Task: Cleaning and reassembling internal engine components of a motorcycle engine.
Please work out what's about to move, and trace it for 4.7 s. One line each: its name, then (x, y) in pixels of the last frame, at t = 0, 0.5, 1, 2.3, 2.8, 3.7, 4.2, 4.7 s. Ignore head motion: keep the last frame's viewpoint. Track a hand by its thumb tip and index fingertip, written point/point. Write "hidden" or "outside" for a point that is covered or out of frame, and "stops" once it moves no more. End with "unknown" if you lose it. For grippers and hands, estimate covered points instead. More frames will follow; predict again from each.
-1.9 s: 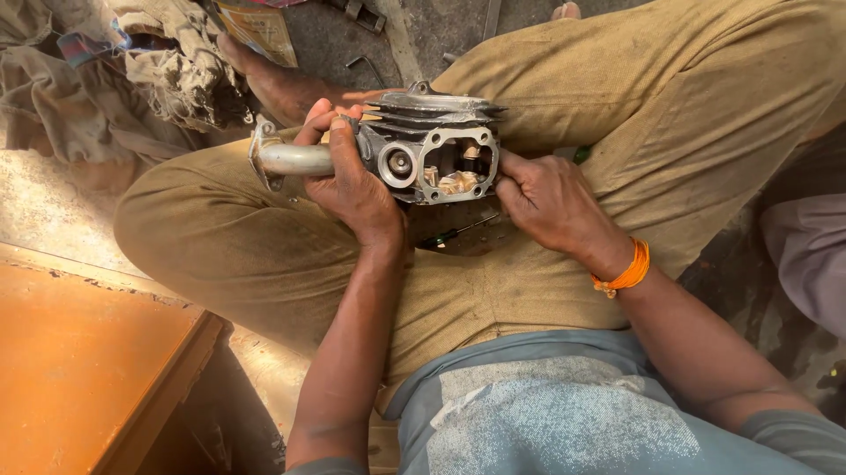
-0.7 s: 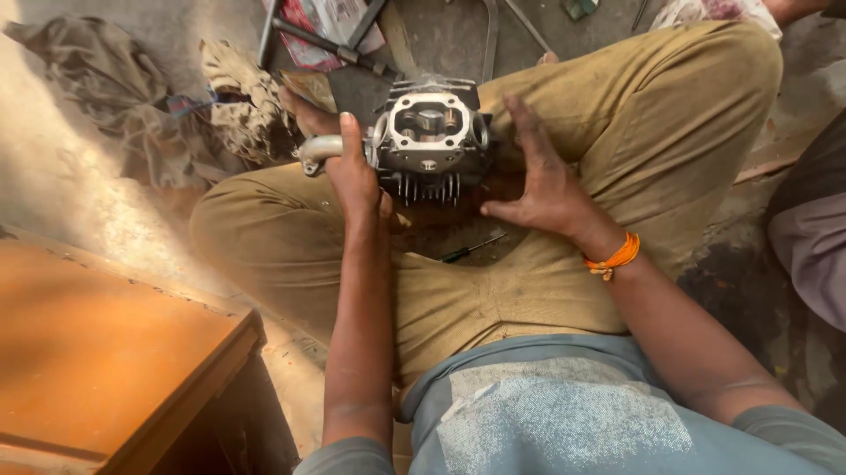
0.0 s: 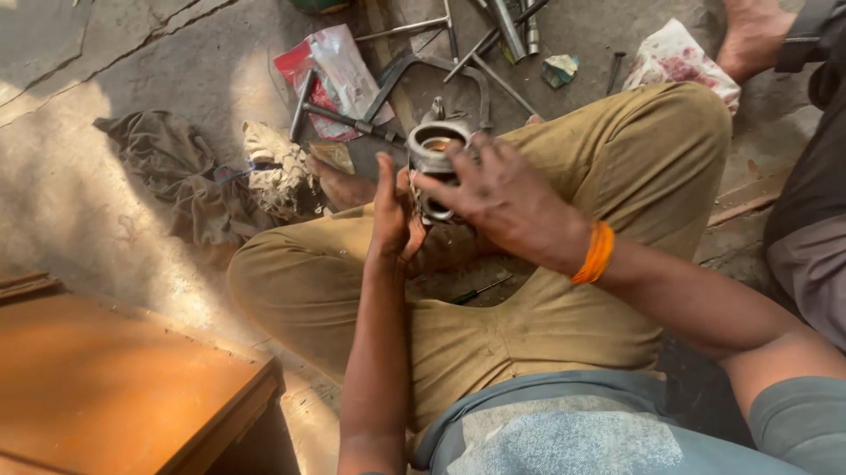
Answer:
finned metal cylinder head with intake pipe: (440, 165) (439, 161) (434, 164) (462, 172) stops
small frayed beige rag: (280, 172) (280, 172) (280, 172) (280, 172) (294, 81) outside (423, 26) (420, 33)
left hand: (384, 158)/(432, 152) (398, 148)/(411, 139) (379, 132)/(386, 128) (256, 155)/(255, 159) (304, 47)/(298, 58) (416, 30)/(417, 17) (423, 40)/(413, 18) (418, 33)/(420, 44)
right hand: (462, 180)/(414, 169) (427, 216)/(415, 185) (509, 213)/(502, 194) unknown

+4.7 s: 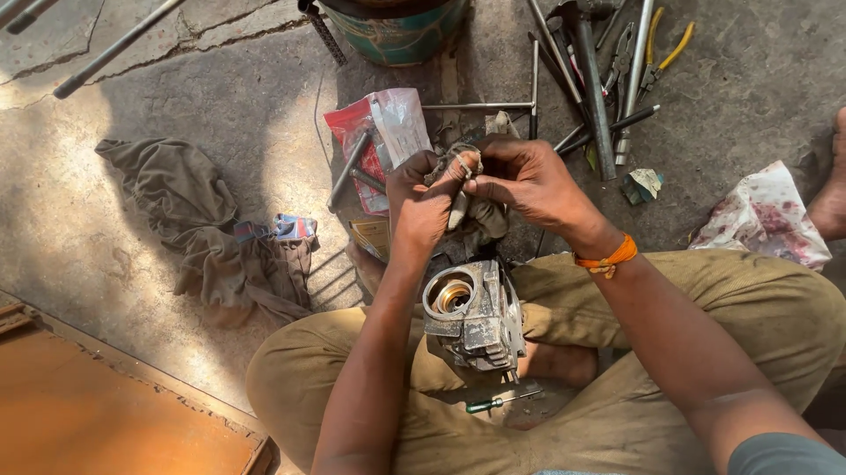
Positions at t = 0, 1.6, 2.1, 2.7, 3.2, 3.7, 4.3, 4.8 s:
small frayed beige rag: (476, 191) (488, 176) hidden hidden (565, 142) (566, 321) (499, 228) (474, 214)
thin steel engine valve: hidden hidden hidden hidden hidden (576, 236) (811, 220) (711, 267)
left hand: (464, 159)/(463, 166) (482, 177)/(473, 185) unknown
right hand: (470, 187)/(459, 170) (493, 155)/(502, 158) (505, 165)/(505, 130) (583, 186)/(599, 159) (665, 203)/(694, 171) (595, 241)/(584, 206) outside (680, 265)/(768, 212)

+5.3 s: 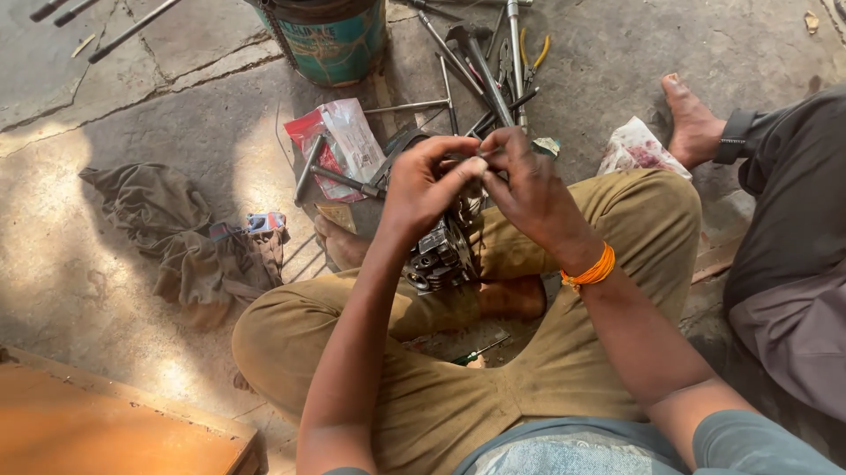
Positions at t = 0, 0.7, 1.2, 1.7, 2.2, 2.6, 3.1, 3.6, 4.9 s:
finned metal cylinder head with intake pipe: (443, 255) (443, 255) (443, 255) (443, 255) (443, 255) (443, 255) (443, 255) (443, 255) (383, 249)
small frayed beige rag: (443, 191) (457, 196) (461, 201) (460, 202) (457, 202) (446, 187) (454, 192) (446, 198) (415, 200)
thin steel engine valve: (481, 157) (475, 179) (468, 179) (464, 183) (468, 179) (467, 174) (469, 166) (463, 178) (517, 245)
left hand: (469, 162)/(472, 143) (465, 193)/(469, 169) (463, 188)/(466, 169) (465, 191)/(465, 171) (463, 161)/(457, 157) (464, 157)/(462, 125) (466, 158)/(485, 160) (459, 158)/(466, 179) (393, 231)/(349, 219)
right hand: (486, 173)/(494, 141) (500, 179)/(494, 191) (486, 190)/(491, 184) (486, 191)/(488, 189) (474, 191)/(478, 181) (486, 182)/(468, 188) (480, 184)/(468, 186) (454, 213)/(467, 206) (516, 225)/(520, 216)

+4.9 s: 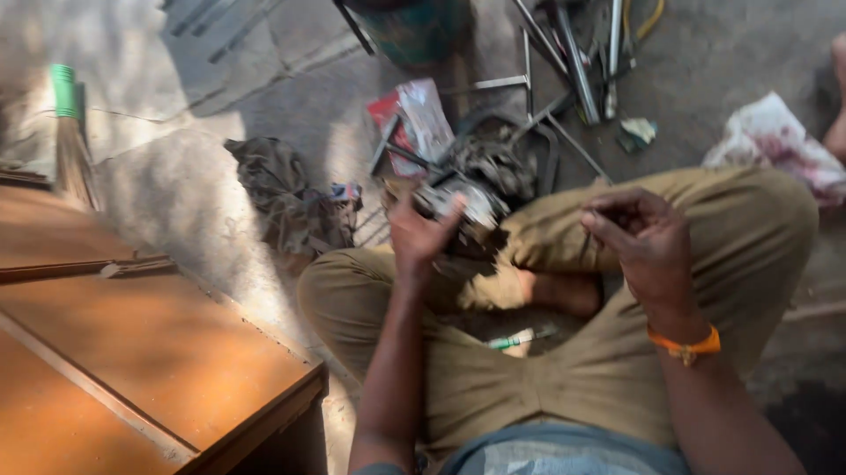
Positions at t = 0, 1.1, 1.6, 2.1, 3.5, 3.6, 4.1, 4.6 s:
finned metal cylinder head with intake pipe: (460, 211) (454, 197) (455, 191) (450, 193) (494, 198) (495, 203) (483, 205) (485, 203)
thin steel engine valve: (587, 237) (507, 188) (515, 174) (511, 184) (522, 187) (520, 194) (511, 197) (509, 191)
left hand: (461, 200)/(423, 181) (420, 172)/(404, 183) (414, 167)/(417, 187) (407, 181)/(410, 182) (471, 228)/(470, 179) (467, 229)/(465, 183) (457, 229)/(456, 186) (465, 225)/(460, 184)
right hand: (591, 215)/(599, 205) (524, 180)/(526, 175) (533, 172)/(535, 167) (530, 175)/(532, 172) (538, 178)/(539, 177) (535, 184)/(536, 183) (524, 197)/(528, 191) (516, 194)/(517, 190)

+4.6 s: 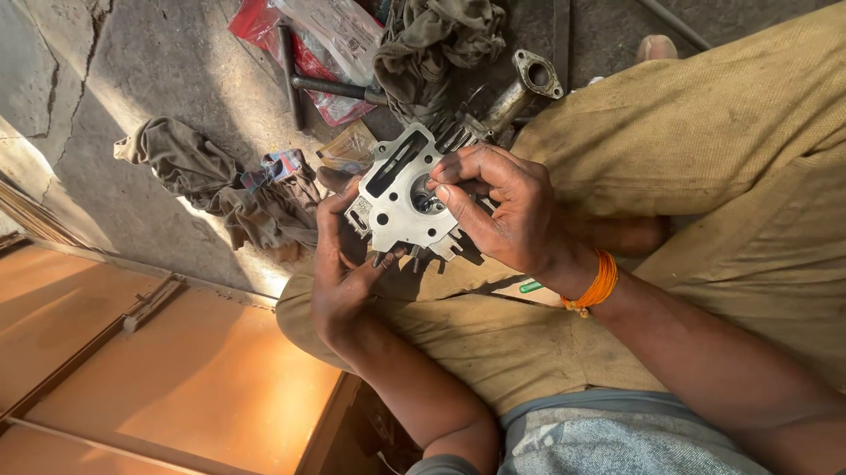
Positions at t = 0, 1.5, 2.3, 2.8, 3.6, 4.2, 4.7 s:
finned metal cylinder head with intake pipe: (412, 193) (420, 247) (437, 252) (443, 244) (401, 322) (428, 251) (442, 201)
left hand: (402, 252)/(360, 188) (481, 331)/(481, 316) (533, 359)/(538, 343) (396, 263)/(359, 213) (322, 424)/(297, 238) (349, 235)/(358, 192) (387, 146)/(355, 151)
right hand: (445, 190)/(445, 181) (464, 179)/(442, 158) (423, 211)/(418, 186) (415, 206)/(404, 179) (397, 271)/(360, 222) (417, 223)/(409, 165) outside

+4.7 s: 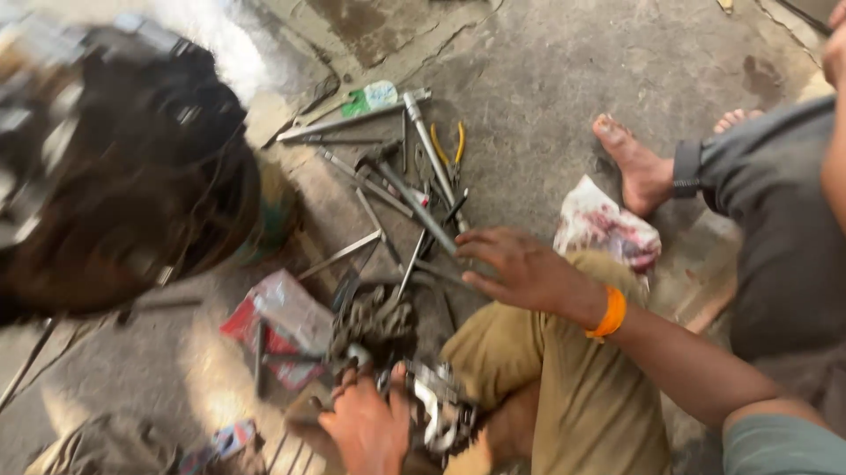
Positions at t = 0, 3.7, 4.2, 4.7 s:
finned metal cylinder head with intake pipe: (430, 409) hidden (433, 382) (438, 407)
tiny round metal part: hidden hidden (528, 131) (597, 206)
left hand: (396, 373)/(373, 382) (387, 377)/(374, 366) (401, 330)/(382, 318) (385, 334)/(358, 324)

